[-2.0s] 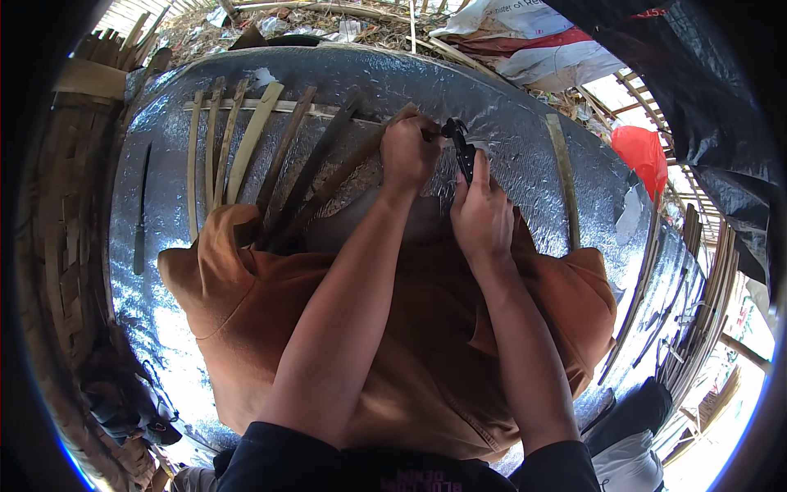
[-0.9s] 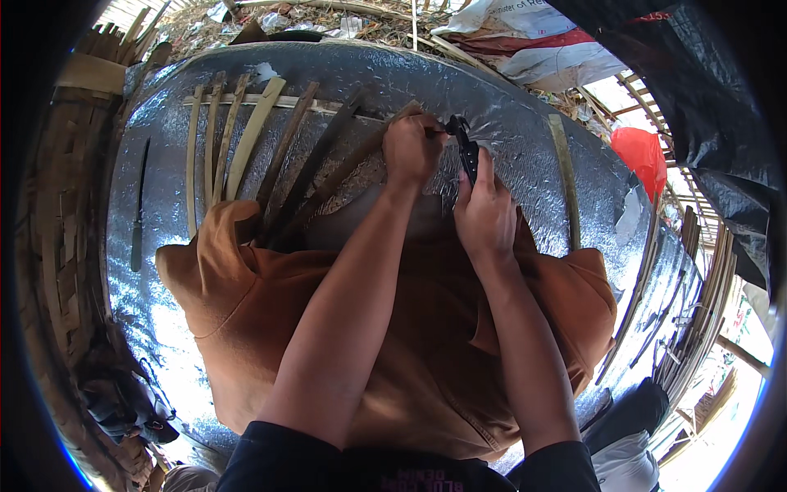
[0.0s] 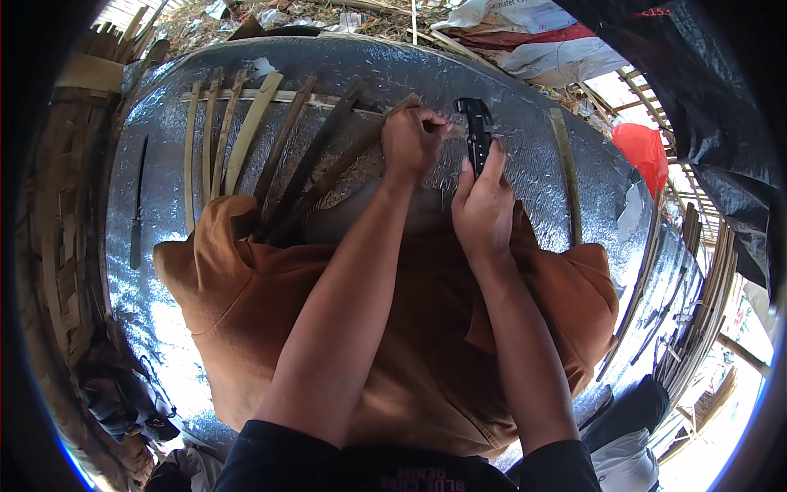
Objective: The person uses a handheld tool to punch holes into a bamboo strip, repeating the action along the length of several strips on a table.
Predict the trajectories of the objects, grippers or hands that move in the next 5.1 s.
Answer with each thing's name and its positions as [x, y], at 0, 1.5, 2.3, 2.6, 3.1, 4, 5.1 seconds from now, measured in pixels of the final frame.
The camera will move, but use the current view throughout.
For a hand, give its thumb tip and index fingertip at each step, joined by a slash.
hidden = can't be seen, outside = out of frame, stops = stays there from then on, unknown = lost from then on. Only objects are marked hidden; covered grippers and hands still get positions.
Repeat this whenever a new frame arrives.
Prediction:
black multi-tool hammer: [477, 132] [460, 142] [463, 139] [463, 139] [467, 140] [479, 134] [465, 142]

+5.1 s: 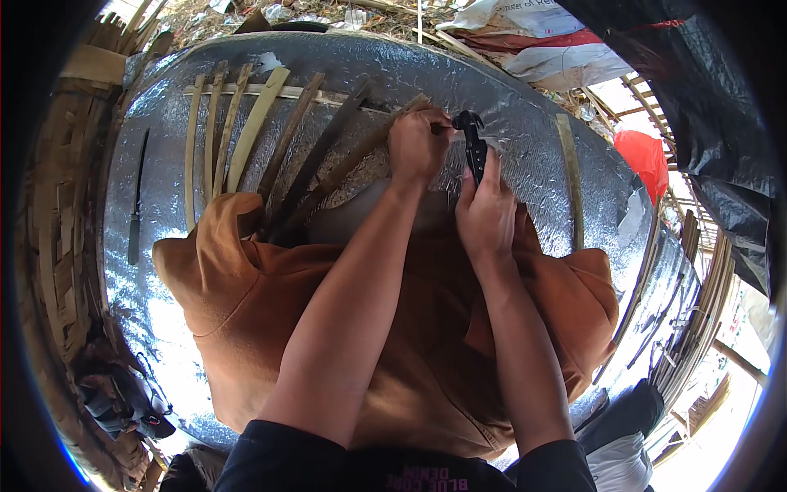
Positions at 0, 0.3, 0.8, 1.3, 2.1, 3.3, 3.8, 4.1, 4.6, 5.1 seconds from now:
black multi-tool hammer: [473, 143] [485, 136] [503, 130] [491, 132] [473, 140] stops
right hand: [468, 175]/[491, 148] [471, 170]/[493, 141] [485, 161]/[514, 135] [475, 168]/[499, 140] [466, 174]/[489, 145] [469, 174]/[489, 144] [469, 174]/[489, 144] [470, 173]/[490, 144] [472, 170]/[493, 139] [471, 174]/[493, 147]

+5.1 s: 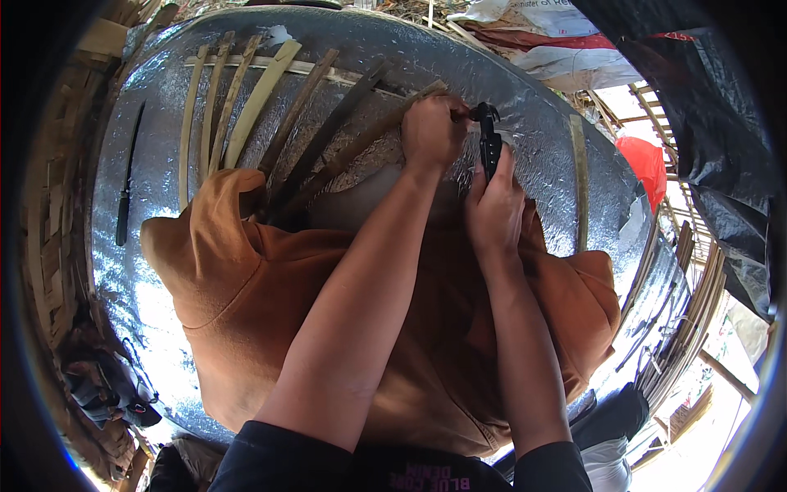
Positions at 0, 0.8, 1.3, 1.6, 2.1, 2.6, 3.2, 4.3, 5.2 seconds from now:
black multi-tool hammer: [488, 137] [494, 133] [513, 132] [517, 128] [510, 105] [508, 106] [512, 107] [503, 125] [502, 129]
right hand: [483, 167]/[507, 142] [485, 161]/[503, 140] [496, 157]/[514, 141] [486, 133]/[513, 135] [466, 110]/[513, 119] [467, 110]/[514, 119] [477, 108]/[516, 115] [487, 161]/[509, 142] [486, 160]/[508, 142]

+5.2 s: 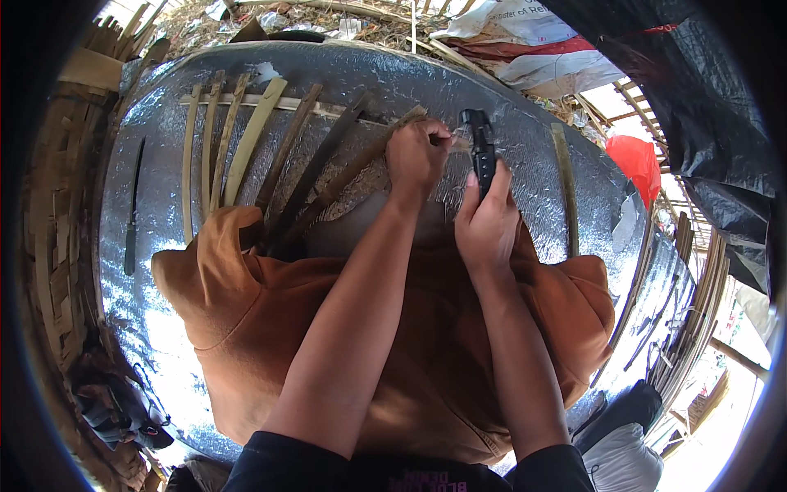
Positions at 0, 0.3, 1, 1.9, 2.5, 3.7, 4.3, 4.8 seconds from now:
black multi-tool hammer: [482, 146] [489, 143] [488, 144] [470, 154] [499, 142] [485, 153] [519, 146] [518, 147]
right hand: [469, 178]/[489, 159] [471, 176]/[494, 155] [470, 178]/[492, 158] [464, 182]/[486, 162] [473, 177]/[494, 150] [476, 180]/[495, 154] [505, 163]/[526, 149] [505, 160]/[523, 148]

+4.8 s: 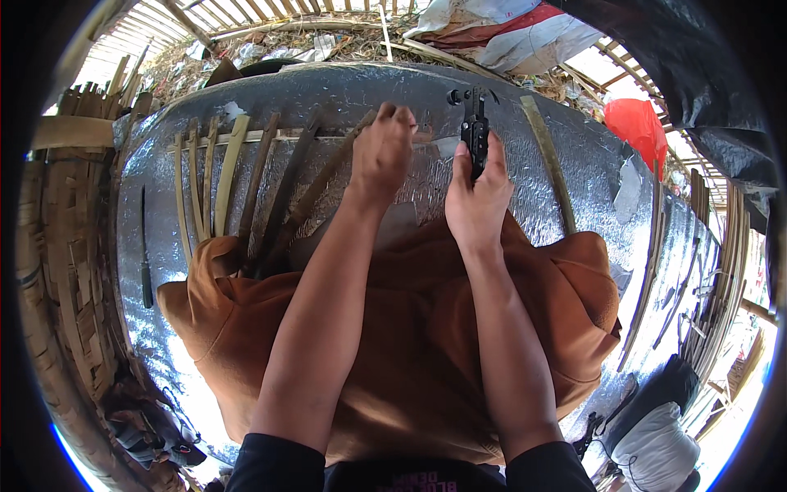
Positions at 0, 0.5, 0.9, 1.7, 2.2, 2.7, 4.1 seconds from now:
left hand: [408, 128]/[407, 122] [415, 121]/[408, 113] [413, 129]/[408, 125] [409, 124]/[405, 123] [403, 121]/[405, 118] [404, 121]/[408, 116] [421, 159]/[407, 157]
right hand: [462, 148]/[481, 130] [465, 148]/[482, 134] [461, 144]/[476, 130] [459, 147]/[473, 134] [458, 148]/[475, 134] [455, 150]/[475, 135] [426, 153]/[447, 140]

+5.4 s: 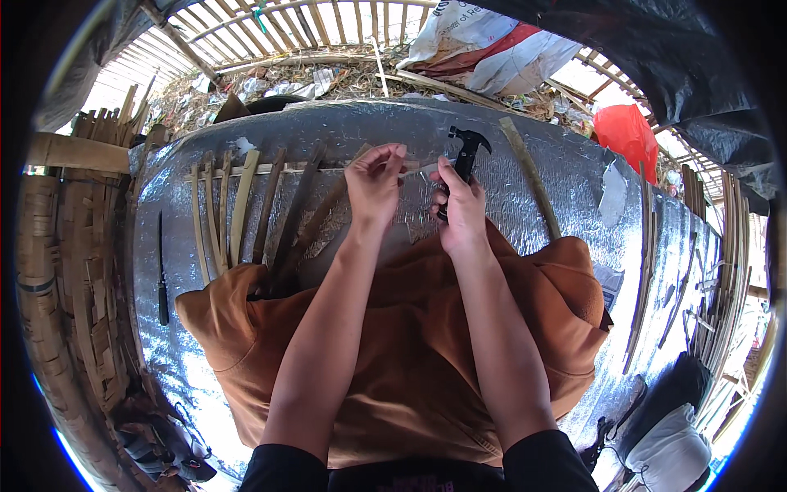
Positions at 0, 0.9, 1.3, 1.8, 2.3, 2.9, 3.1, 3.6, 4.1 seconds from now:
black multi-tool hammer: [465, 159] [464, 161] [464, 162] [462, 162] [463, 144] [430, 163] [433, 163] [434, 166] [434, 170]
left hand: [404, 151]/[404, 150] [397, 158]/[394, 160] [397, 160]/[391, 159] [395, 160]/[392, 160] [397, 165]/[393, 162] [403, 170]/[400, 164] stops
right hand: [440, 160]/[446, 167] [442, 158]/[448, 172] [443, 158]/[447, 173] [443, 158]/[445, 174] [446, 162]/[456, 172] [442, 183]/[446, 160] [444, 183]/[447, 160] [444, 183]/[449, 163] [444, 190]/[449, 168]

